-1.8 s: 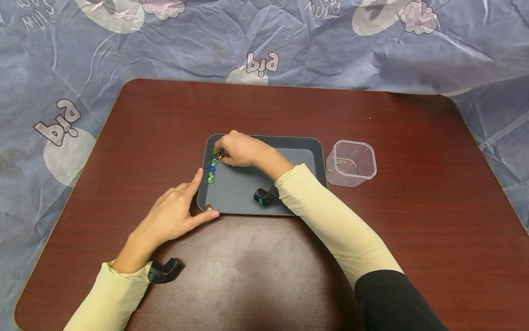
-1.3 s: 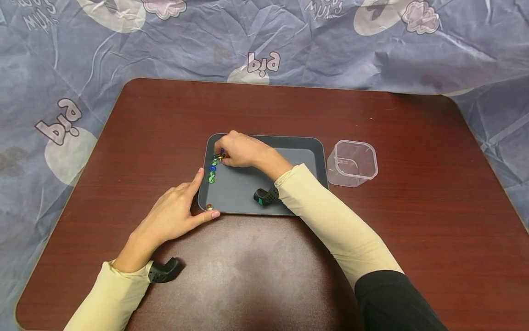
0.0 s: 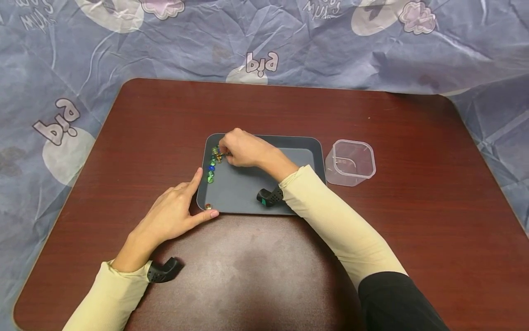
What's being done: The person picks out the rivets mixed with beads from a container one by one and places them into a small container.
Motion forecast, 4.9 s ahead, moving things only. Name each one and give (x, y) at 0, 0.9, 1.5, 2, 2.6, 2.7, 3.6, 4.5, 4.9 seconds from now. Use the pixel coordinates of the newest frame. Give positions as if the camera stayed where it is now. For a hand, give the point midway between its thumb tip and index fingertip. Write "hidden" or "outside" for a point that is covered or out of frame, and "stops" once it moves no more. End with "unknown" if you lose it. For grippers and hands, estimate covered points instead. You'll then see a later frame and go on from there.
small brass rivet: hidden hidden hidden (247, 149) (257, 146) (259, 145) (279, 142) (300, 140) (313, 139)
right hand: (232, 155) (240, 154) (247, 151) (253, 149) (263, 146) (265, 145) (286, 142) (308, 140) (320, 140)

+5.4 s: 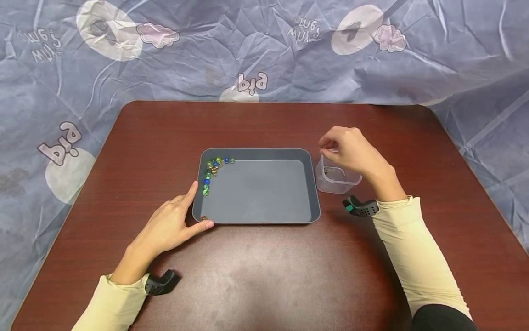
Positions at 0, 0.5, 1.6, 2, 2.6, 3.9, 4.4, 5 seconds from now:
small brass rivet: (320, 149) (317, 177) stops
right hand: (328, 149) (340, 155) (312, 151) (289, 149) (264, 151) (231, 156) (218, 164) (218, 176)

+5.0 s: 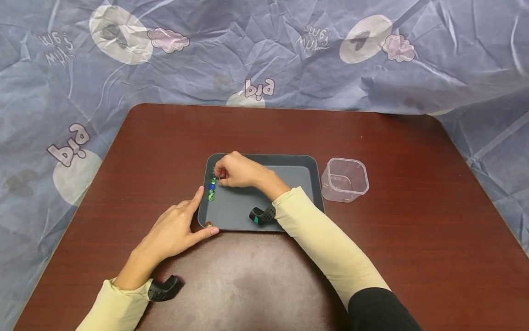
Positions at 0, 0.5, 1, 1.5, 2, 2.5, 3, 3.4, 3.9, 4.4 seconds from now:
small brass rivet: hidden hidden hidden hidden (223, 173) (232, 167) (249, 164) (256, 162) (269, 160) (285, 158)
right hand: (224, 181) (225, 181) (226, 181) (229, 180) (232, 174) (240, 168) (256, 164) (265, 163) (277, 161) (292, 160)

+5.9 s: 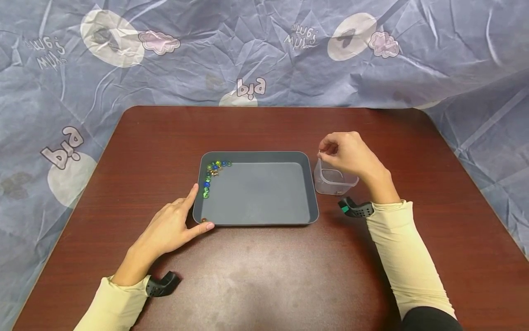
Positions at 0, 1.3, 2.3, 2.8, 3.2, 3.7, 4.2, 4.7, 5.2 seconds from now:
right hand: (328, 154) (335, 155) (321, 153) (307, 152) (296, 152) (287, 152) (279, 153) (268, 154) (256, 154)

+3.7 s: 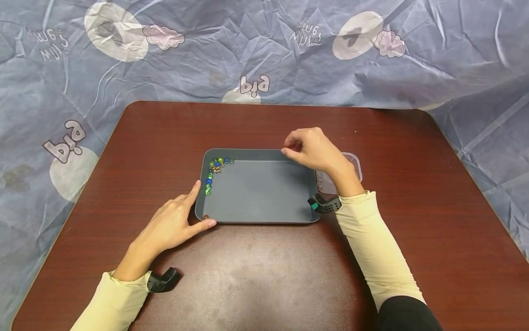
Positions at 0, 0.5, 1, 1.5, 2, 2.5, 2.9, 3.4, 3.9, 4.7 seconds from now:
right hand: (291, 151) (283, 151) (272, 152) (260, 152) (247, 154) (237, 154) (226, 154) (226, 165) (222, 172) (221, 177)

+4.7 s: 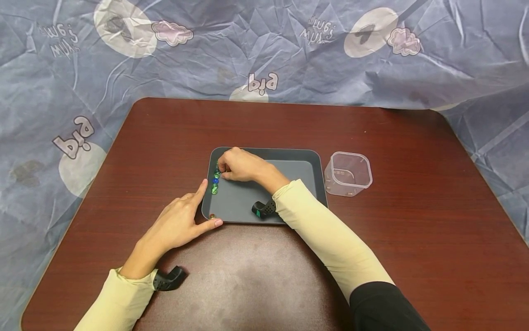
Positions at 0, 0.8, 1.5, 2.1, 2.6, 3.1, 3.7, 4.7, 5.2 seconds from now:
small brass rivet: hidden hidden (233, 163) (246, 162) (257, 163) (263, 161) (274, 160) (296, 156) (311, 154)
right hand: (228, 176) (231, 167) (239, 164) (251, 165) (261, 165) (268, 163) (279, 161) (302, 158) (317, 157)

